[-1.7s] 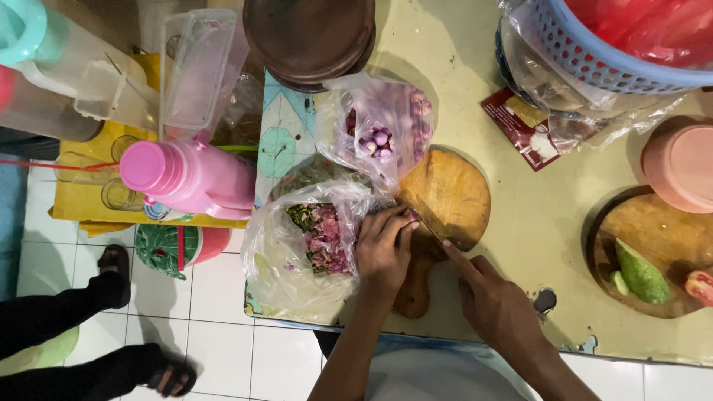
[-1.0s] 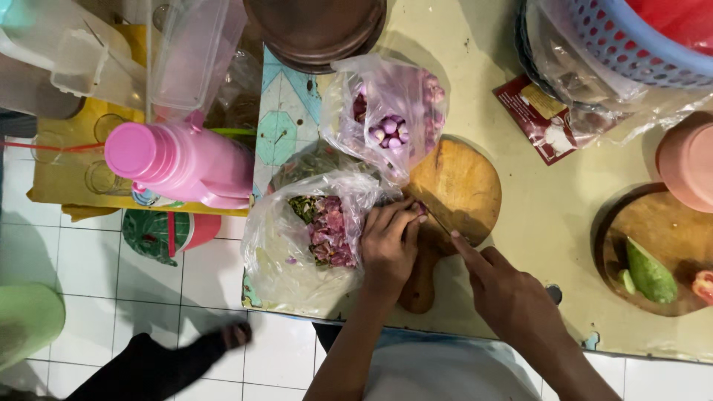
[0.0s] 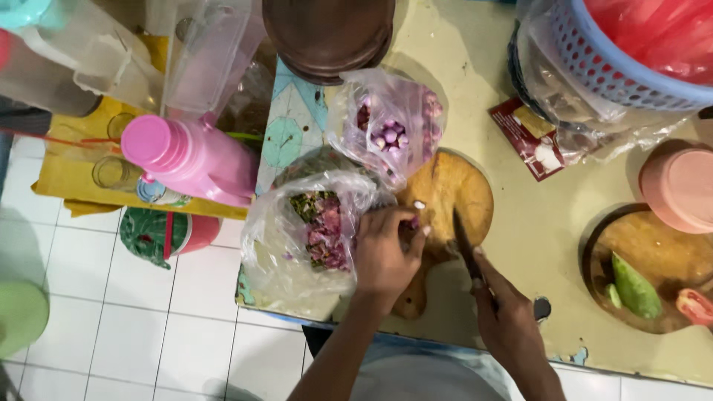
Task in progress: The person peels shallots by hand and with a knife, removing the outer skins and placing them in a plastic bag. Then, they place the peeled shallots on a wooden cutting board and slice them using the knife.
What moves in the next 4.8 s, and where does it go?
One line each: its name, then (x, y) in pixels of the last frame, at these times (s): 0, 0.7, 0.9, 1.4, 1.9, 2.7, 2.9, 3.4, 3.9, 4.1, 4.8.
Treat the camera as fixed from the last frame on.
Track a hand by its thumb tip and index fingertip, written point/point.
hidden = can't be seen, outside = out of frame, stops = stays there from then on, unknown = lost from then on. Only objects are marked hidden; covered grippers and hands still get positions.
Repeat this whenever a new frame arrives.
black-handled kitchen knife: (474, 267) (509, 277) (511, 263) (512, 260) (400, 218) (348, 240) (348, 245) (356, 232) stops
small purple shallot: (411, 224) (411, 224) (411, 224) (417, 224) (327, 220) (318, 215) (319, 218) (304, 218) (321, 223) stops
left hand: (419, 228)/(408, 215) (342, 227)/(332, 213) (367, 236)/(363, 223) (424, 234)/(413, 211) (323, 227)/(329, 215) (326, 227)/(310, 205) (327, 230)/(312, 209) (317, 232)/(299, 219) (335, 232)/(313, 217) (333, 229)/(313, 212) (314, 231)/(312, 206)
right hand: (476, 284)/(476, 248) (489, 279)/(495, 259) (502, 270)/(503, 247) (521, 258)/(510, 241) (378, 221)/(371, 190) (349, 252)/(334, 203) (346, 254)/(332, 207) (355, 240)/(342, 203) (364, 237)/(340, 212) (370, 230)/(342, 204) (366, 224)/(350, 235)

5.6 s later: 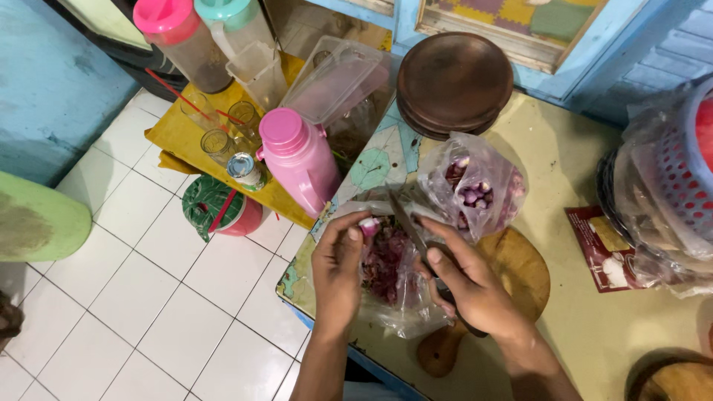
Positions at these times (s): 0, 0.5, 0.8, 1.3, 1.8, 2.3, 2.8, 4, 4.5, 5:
black-handled kitchen knife: (429, 256) (420, 254) (414, 267) (411, 261) (414, 263) (424, 266) (418, 256) (436, 258) (420, 254) (413, 268)
small purple shallot: (369, 227) (371, 232) (384, 237) (384, 231) (388, 231) (394, 236) (390, 234) (348, 241) (367, 240) (382, 245)
left hand: (359, 230)/(368, 218) (363, 236)/(368, 218) (375, 243)/(383, 223) (384, 246)/(382, 216) (386, 246)/(389, 218) (387, 244)/(392, 223) (391, 245)/(389, 224) (345, 254)/(347, 231) (369, 254)/(365, 228) (383, 255)/(385, 233)
right hand: (433, 256)/(421, 226) (423, 260)/(418, 239) (413, 279)/(411, 237) (410, 271)/(405, 239) (415, 273)/(408, 241) (430, 264)/(409, 244) (420, 267)/(405, 238) (438, 247)/(419, 240) (423, 256)/(410, 234) (414, 279)/(404, 243)

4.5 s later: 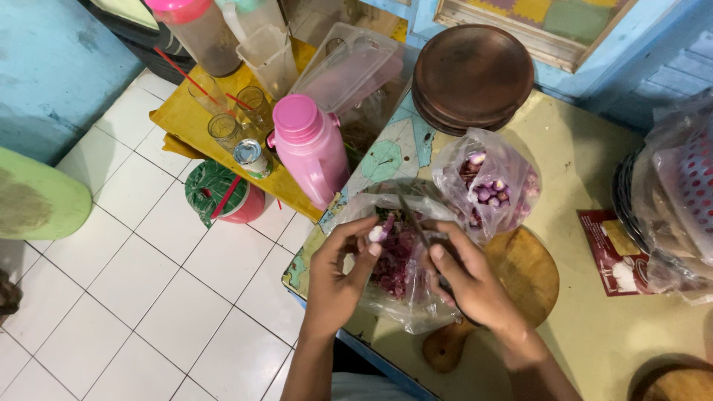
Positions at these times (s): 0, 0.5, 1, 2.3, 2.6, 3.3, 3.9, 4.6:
black-handled kitchen knife: (430, 250) (423, 263) (431, 254) (429, 248) (431, 245) (434, 251) (427, 261) (432, 263)
small purple shallot: (378, 234) (393, 240) (398, 234) (378, 228) (377, 228) (391, 229) (406, 233) (405, 233)
left hand: (379, 248)/(375, 222) (394, 250)/(396, 228) (393, 245)/(397, 223) (374, 237)/(377, 217) (372, 237)/(375, 217) (390, 243)/(387, 221) (400, 250)/(398, 228) (400, 249)/(398, 226)
right hand: (434, 252)/(421, 229) (424, 275)/(415, 238) (433, 261)/(418, 237) (423, 249)/(421, 224) (425, 247)/(422, 227) (433, 254)/(424, 223) (423, 270)/(420, 230) (432, 274)/(428, 232)

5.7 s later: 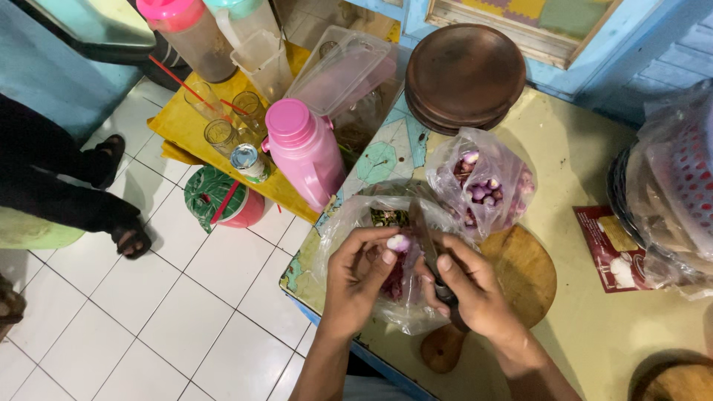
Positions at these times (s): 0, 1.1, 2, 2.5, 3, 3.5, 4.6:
small purple shallot: (398, 243) (397, 236) (403, 241) (411, 234) (410, 239) (406, 233) (406, 232)
left hand: (393, 251)/(395, 231) (392, 246)/(394, 226) (395, 250)/(399, 229) (400, 251)/(403, 230) (402, 249)/(406, 233) (400, 243)/(404, 221) (394, 237)/(400, 220)
right hand: (442, 259)/(418, 238) (435, 268)/(430, 224) (444, 269)/(431, 241) (425, 275)/(421, 232) (441, 265)/(429, 234) (438, 282)/(436, 234) (444, 264)/(425, 240)

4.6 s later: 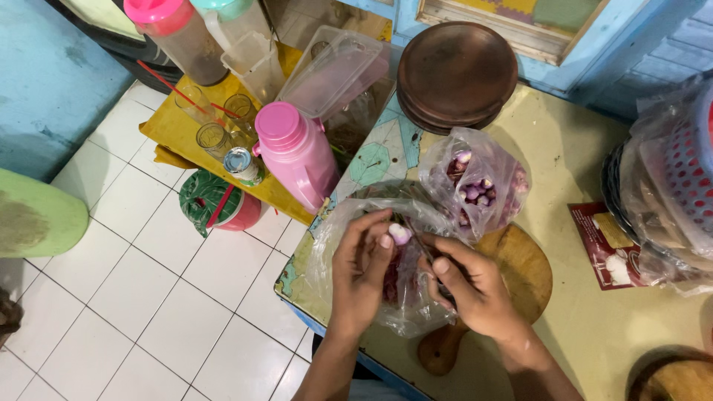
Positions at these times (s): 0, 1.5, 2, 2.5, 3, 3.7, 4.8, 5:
black-handled kitchen knife: (431, 261) (451, 261) (425, 258) (422, 255) (428, 256) (434, 266) stops
small purple shallot: (400, 233) (383, 234) (394, 237) (395, 232) (392, 235) (392, 237) (378, 239) (374, 236)
left hand: (388, 238)/(394, 220) (381, 247)/(380, 222) (389, 246)/(392, 224) (387, 241)/(391, 221) (390, 242)/(394, 225) (388, 242)/(393, 227) (377, 245)/(377, 229) (371, 239)/(376, 224)
right hand: (439, 264)/(420, 240) (460, 250)/(432, 224) (431, 271)/(428, 229) (425, 267)/(417, 243) (428, 267)/(414, 245) (444, 256)/(415, 243) (449, 253)/(416, 244) (446, 253)/(415, 238)

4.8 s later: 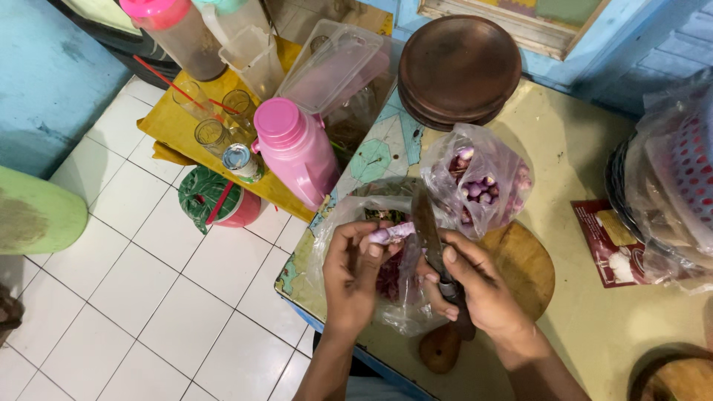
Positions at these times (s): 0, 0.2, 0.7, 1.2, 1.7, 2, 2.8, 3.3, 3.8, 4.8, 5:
black-handled kitchen knife: (438, 263) (435, 263) (439, 263) (419, 258) (418, 251) (417, 253) (418, 251) (429, 262) stops
small purple shallot: (379, 237) (375, 234) (337, 228) (349, 226) (342, 226) (344, 226) (350, 230) (371, 234) (389, 243) (394, 241) (399, 240)
left hand: (378, 243)/(377, 227) (372, 238)/(377, 222) (337, 232)/(341, 218) (338, 228)/(349, 219) (334, 228)/(342, 217) (338, 230)/(344, 214) (346, 231)/(354, 224) (384, 248)/(366, 228) (394, 256)/(385, 230) (389, 245)/(389, 233) (389, 247)/(385, 242)
right hand: (451, 252)/(418, 242) (447, 252)/(416, 236) (452, 256)/(420, 238) (415, 262)/(403, 233) (413, 256)/(409, 218) (413, 257)/(408, 232) (413, 258)/(409, 236) (421, 272)/(415, 225) (427, 270)/(414, 247) (441, 259)/(416, 244) (436, 261)/(415, 243)

